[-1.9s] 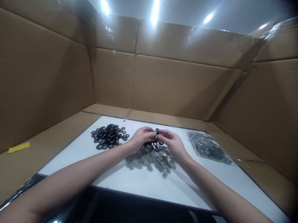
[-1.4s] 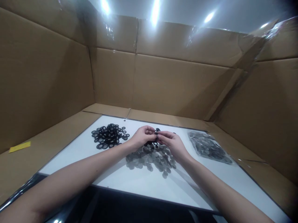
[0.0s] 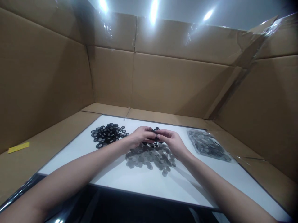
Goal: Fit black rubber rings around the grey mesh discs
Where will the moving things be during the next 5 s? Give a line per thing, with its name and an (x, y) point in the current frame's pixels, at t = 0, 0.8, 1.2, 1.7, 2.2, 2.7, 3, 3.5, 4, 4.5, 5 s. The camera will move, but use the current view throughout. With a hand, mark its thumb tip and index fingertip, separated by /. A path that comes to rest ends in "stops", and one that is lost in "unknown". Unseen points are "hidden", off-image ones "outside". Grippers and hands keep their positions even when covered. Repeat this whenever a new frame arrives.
black rubber ring with grey mesh disc: (156, 133) (156, 133) (157, 132) (156, 133) (157, 133) (157, 133) (158, 134) (163, 131) (162, 131) (158, 132) (158, 132)
left hand: (158, 136)/(156, 134) (156, 135)/(157, 131) (156, 134)/(156, 131) (155, 133)/(156, 132) (155, 133)/(155, 131) (156, 133)/(154, 131) (156, 134)/(154, 132) (154, 133)/(156, 129) stops
right hand: (158, 135)/(156, 132) (159, 135)/(157, 130) (159, 134)/(158, 132) (160, 134)/(158, 132) (160, 134)/(159, 132) (160, 133)/(159, 133) (160, 133)/(160, 134) (166, 129)/(166, 128) (166, 129)/(165, 128) (163, 131)/(162, 131) (163, 132)/(161, 131)

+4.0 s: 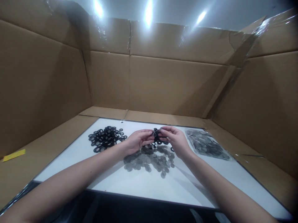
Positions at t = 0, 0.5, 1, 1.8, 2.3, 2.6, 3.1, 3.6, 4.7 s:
black rubber ring with grey mesh disc: (159, 132) (155, 133) (155, 134) (155, 134) (154, 135) (154, 135) (153, 135) stops
right hand: (163, 130)/(162, 129) (160, 133)/(159, 132) (160, 133)/(158, 133) (158, 134)/(158, 133) (157, 136)/(157, 133) (156, 136)/(156, 136) (156, 136)/(154, 133) stops

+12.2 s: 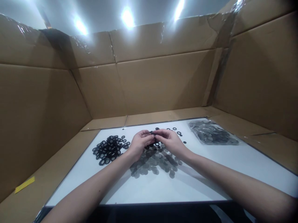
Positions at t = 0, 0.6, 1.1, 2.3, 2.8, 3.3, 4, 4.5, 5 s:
left hand: (154, 136)/(150, 134) (154, 136)/(151, 135) (154, 136)/(150, 133) (155, 135)/(156, 136) (155, 135)/(156, 137) (155, 135)/(155, 139) (155, 135)/(150, 132) stops
right hand: (156, 136)/(153, 131) (157, 135)/(154, 132) (156, 136)/(153, 132) (157, 134)/(156, 135) (158, 134)/(157, 136) (156, 134)/(157, 138) (156, 136)/(156, 132) stops

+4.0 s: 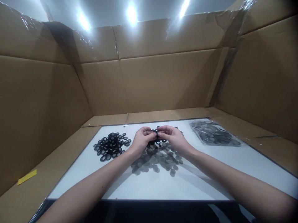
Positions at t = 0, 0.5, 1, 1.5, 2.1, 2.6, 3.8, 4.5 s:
right hand: (158, 134)/(158, 130) (159, 134)/(160, 130) (159, 133)/(158, 130) (159, 137)/(156, 131) (159, 136)/(155, 131) (161, 130)/(156, 136) (159, 133)/(158, 132) (158, 134)/(156, 132)

